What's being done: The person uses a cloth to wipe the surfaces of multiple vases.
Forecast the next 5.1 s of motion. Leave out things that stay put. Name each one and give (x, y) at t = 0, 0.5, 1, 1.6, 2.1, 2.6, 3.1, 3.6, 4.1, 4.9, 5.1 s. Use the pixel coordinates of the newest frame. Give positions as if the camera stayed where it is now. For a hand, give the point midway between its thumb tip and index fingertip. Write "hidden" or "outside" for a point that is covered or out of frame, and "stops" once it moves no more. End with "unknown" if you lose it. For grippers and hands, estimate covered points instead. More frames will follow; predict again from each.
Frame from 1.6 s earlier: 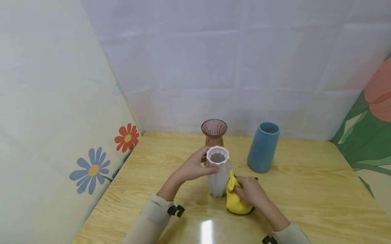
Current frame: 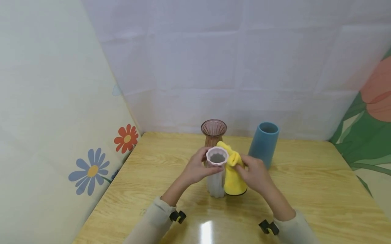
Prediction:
yellow cloth: (233, 171) (231, 170) (230, 169) (230, 175) (231, 182) (237, 163) (226, 161) (226, 163) (226, 166) (226, 177) (226, 181)
left hand: (213, 159) (212, 160) (211, 160) (211, 159) (211, 159) (209, 156) stops
right hand: (226, 163) (224, 169) (224, 173) (225, 178) (226, 183) (234, 166) (221, 168) (218, 172) (220, 175) (220, 184) (220, 187)

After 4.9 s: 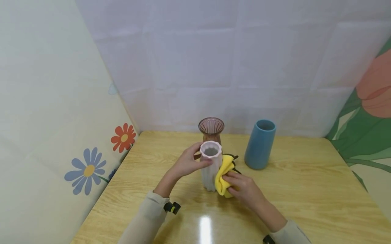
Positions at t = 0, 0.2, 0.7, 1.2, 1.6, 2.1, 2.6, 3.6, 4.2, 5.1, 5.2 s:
yellow cloth: (224, 175) (224, 179) (226, 182) (232, 181) (235, 164) (228, 157) (225, 160) (224, 169) (225, 178) (228, 180) (231, 180)
right hand: (218, 183) (218, 185) (216, 193) (226, 182) (234, 167) (227, 160) (219, 167) (219, 177) (218, 184) (224, 180) (226, 177)

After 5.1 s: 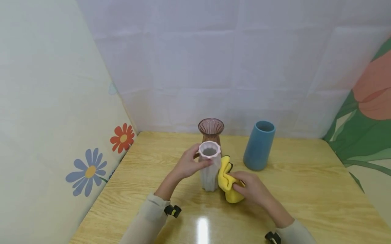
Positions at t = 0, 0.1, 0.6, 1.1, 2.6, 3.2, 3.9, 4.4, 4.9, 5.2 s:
white ribbed vase: (210, 168) (209, 168) (207, 165) (202, 162) (190, 155) (184, 150) (179, 145) stops
yellow cloth: (228, 180) (230, 181) (231, 175) (234, 173) (246, 163) (248, 160) (253, 158) (258, 156) (255, 154) (252, 152)
left hand: (204, 155) (204, 154) (201, 152) (195, 149) (182, 141) (176, 137) (172, 131) (168, 126) (188, 132) (195, 135)
right hand: (223, 181) (225, 178) (229, 172) (233, 171) (245, 162) (248, 160) (254, 158) (260, 156) (257, 153) (255, 152)

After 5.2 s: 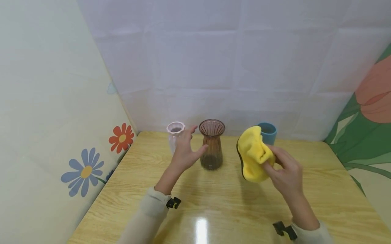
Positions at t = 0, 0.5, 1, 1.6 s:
yellow cloth: (254, 155) (251, 152) (245, 149) (243, 147)
left hand: (195, 136) (199, 134) (200, 132) (202, 130)
right hand: (256, 154) (252, 150) (247, 147) (244, 144)

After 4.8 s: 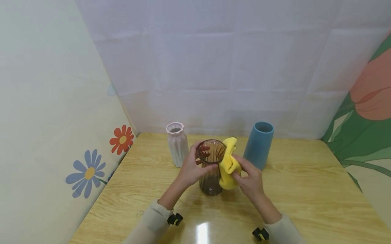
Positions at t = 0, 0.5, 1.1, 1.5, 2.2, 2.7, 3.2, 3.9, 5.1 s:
yellow cloth: (229, 165) (230, 169) (228, 175) (228, 178) (229, 182) (230, 185) (231, 187) (234, 188) (236, 166)
right hand: (225, 163) (226, 168) (223, 174) (222, 177) (223, 180) (223, 184) (223, 189) (228, 187) (233, 163)

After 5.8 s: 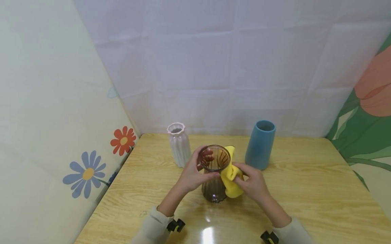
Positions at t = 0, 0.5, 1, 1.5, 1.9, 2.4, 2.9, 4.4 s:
yellow cloth: (232, 174) (231, 178) (231, 181) (231, 183) (232, 184) (232, 186) (233, 187) (234, 170)
right hand: (226, 170) (224, 174) (225, 178) (225, 181) (224, 184) (225, 187) (227, 189) (229, 166)

